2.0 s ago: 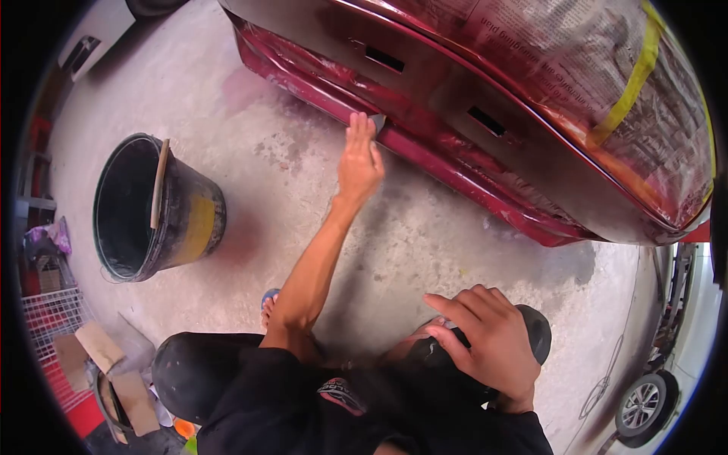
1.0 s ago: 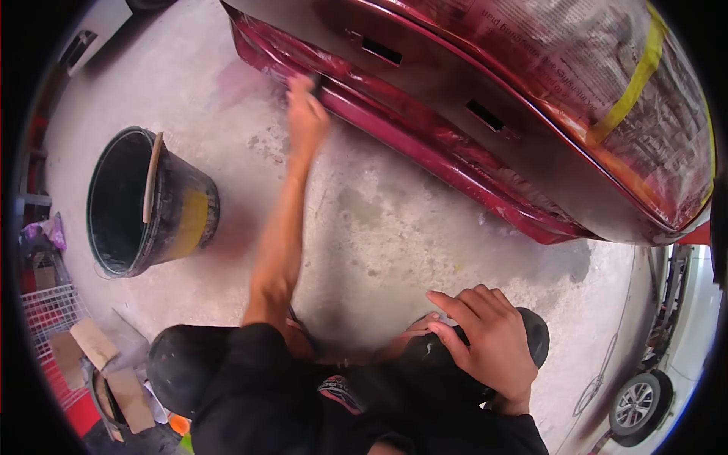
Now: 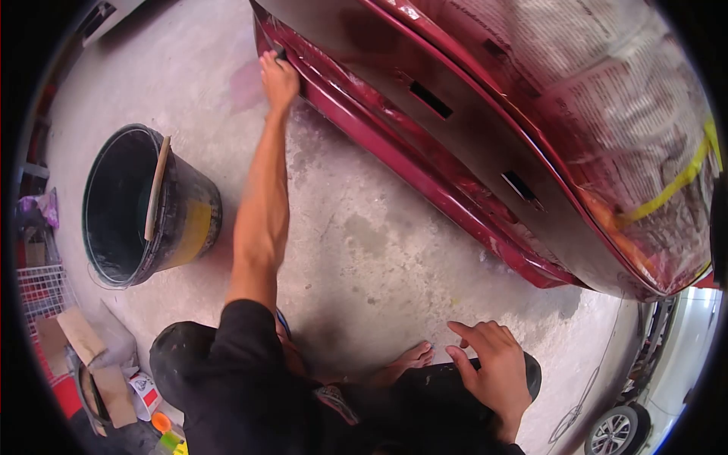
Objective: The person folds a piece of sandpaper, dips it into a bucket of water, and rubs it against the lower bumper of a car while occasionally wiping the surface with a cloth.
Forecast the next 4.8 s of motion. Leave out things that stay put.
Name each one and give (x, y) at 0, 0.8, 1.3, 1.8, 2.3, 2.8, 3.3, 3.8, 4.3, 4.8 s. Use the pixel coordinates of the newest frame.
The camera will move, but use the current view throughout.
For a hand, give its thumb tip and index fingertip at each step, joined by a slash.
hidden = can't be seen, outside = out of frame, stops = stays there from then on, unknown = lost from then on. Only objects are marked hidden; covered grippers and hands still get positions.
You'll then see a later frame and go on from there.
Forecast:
gray sandpaper with yellow backing: (279, 53) (374, 134) (419, 180) (385, 142) (350, 113) (377, 138) (402, 165) (395, 151) (281, 180) (348, 212)
left hand: (280, 59)/(272, 50) (375, 155)/(362, 124) (415, 202)/(412, 172) (381, 158)/(379, 129) (354, 131)/(339, 107) (380, 156)/(369, 128) (397, 178)/(389, 149) (389, 170)/(381, 140) (304, 172)/(289, 175) (178, 147)/(172, 175)
right hand: (451, 352)/(454, 328) (428, 352)/(433, 324) (437, 380)/(445, 351) (444, 397)/(451, 369) (448, 401)/(456, 374) (450, 388)/(459, 361) (446, 378)/(454, 350) (444, 384)/(451, 355) (450, 330)/(436, 286) (349, 217)/(322, 215)

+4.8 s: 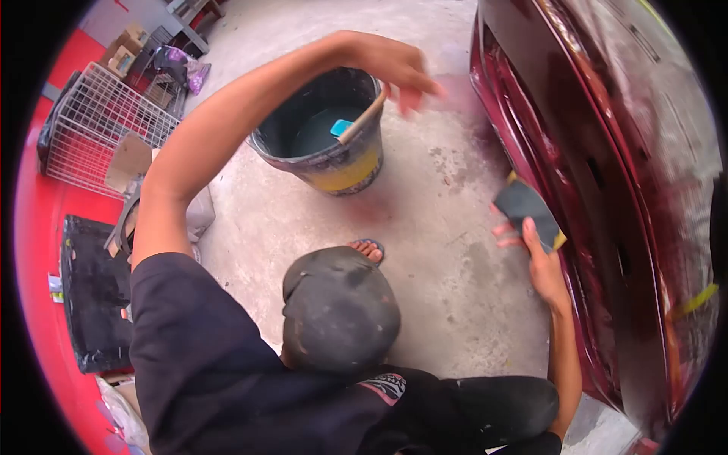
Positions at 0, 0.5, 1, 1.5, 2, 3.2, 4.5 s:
gray sandpaper with yellow backing: (528, 212) (500, 221) (486, 255) (444, 237) (455, 244) (497, 276) (479, 299)
blue cloth: hidden hidden hidden hidden hidden (498, 96) (511, 141)
left hand: (440, 95)/(410, 110) (337, 176)/(343, 173) (343, 164)/(348, 165) (352, 161)/(356, 159) (336, 155)/(342, 156) (510, 97)/(501, 84) (522, 153)/(527, 133)
right hand: (532, 213)/(505, 207) (498, 219)/(486, 223) (488, 252)/(472, 259) (445, 240)/(435, 255) (458, 247)/(445, 256) (498, 273)/(486, 275) (479, 299)/(466, 306)

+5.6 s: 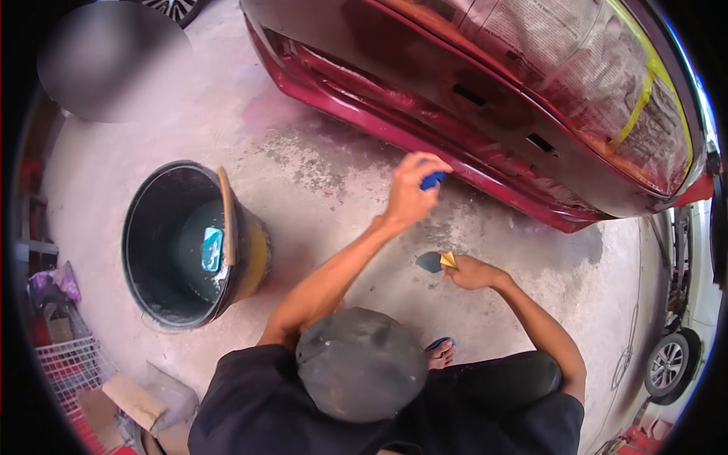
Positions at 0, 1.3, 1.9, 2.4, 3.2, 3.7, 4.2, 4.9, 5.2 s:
gray sandpaper with yellow backing: (435, 262) (420, 233) (427, 214) (453, 197) (483, 177) (542, 204) (530, 199) (534, 199) (552, 214)
blue cloth: (431, 179) (174, 291) (255, 125) (540, 203) (425, 255) (413, 239) (424, 248) (430, 249) (424, 247)
left hand: (432, 181)/(447, 167) (201, 291)/(201, 281) (283, 113)/(283, 95) (549, 207)/(541, 199) (424, 262)/(438, 255) (417, 251)/(431, 239) (426, 262)/(442, 250) (430, 261)/(448, 251) (425, 257)/(444, 247)
right hand: (443, 269)/(436, 261) (426, 232)/(421, 239) (433, 218)/(429, 223) (515, 192)/(524, 190) (470, 171)/(495, 182) (532, 192)/(547, 212) (518, 188)/(534, 205) (522, 188)/(540, 206) (542, 202)/(554, 219)

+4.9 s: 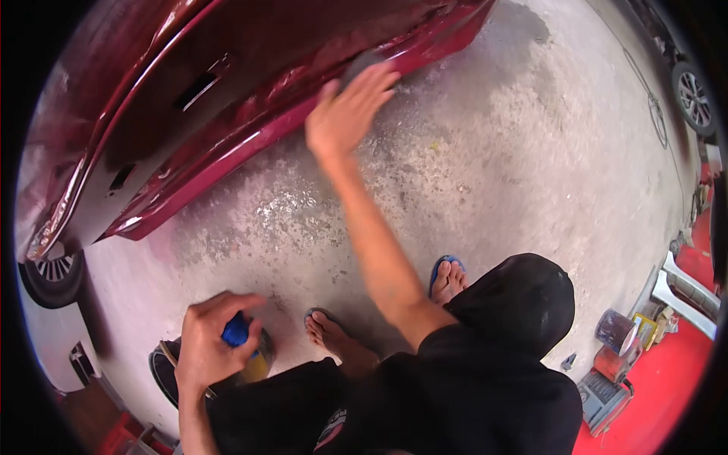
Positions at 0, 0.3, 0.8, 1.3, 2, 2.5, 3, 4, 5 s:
gray sandpaper with yellow backing: (361, 69) (406, 56) (317, 101) (380, 67) (340, 83) (414, 86) (264, 138) (300, 109) (288, 119)
blue cloth: (235, 330) (224, 341) (239, 339) (235, 349) (242, 342) (226, 357) (244, 350) (219, 377) (249, 378)
left hand: (254, 327)/(258, 304) (243, 334)/(247, 311) (259, 336)/(266, 311) (255, 342)/(261, 319) (260, 339)/(267, 310) (249, 350)/(250, 324) (252, 344)/(263, 318) (233, 374)/(235, 347) (261, 377)/(263, 347)
right hand: (330, 80)/(379, 66) (374, 60)/(419, 55) (289, 117)/(333, 94) (355, 73)/(400, 62) (321, 94)/(365, 78) (384, 85)/(424, 75) (263, 150)/(285, 117) (269, 137)/(303, 105) (275, 142)/(302, 104)

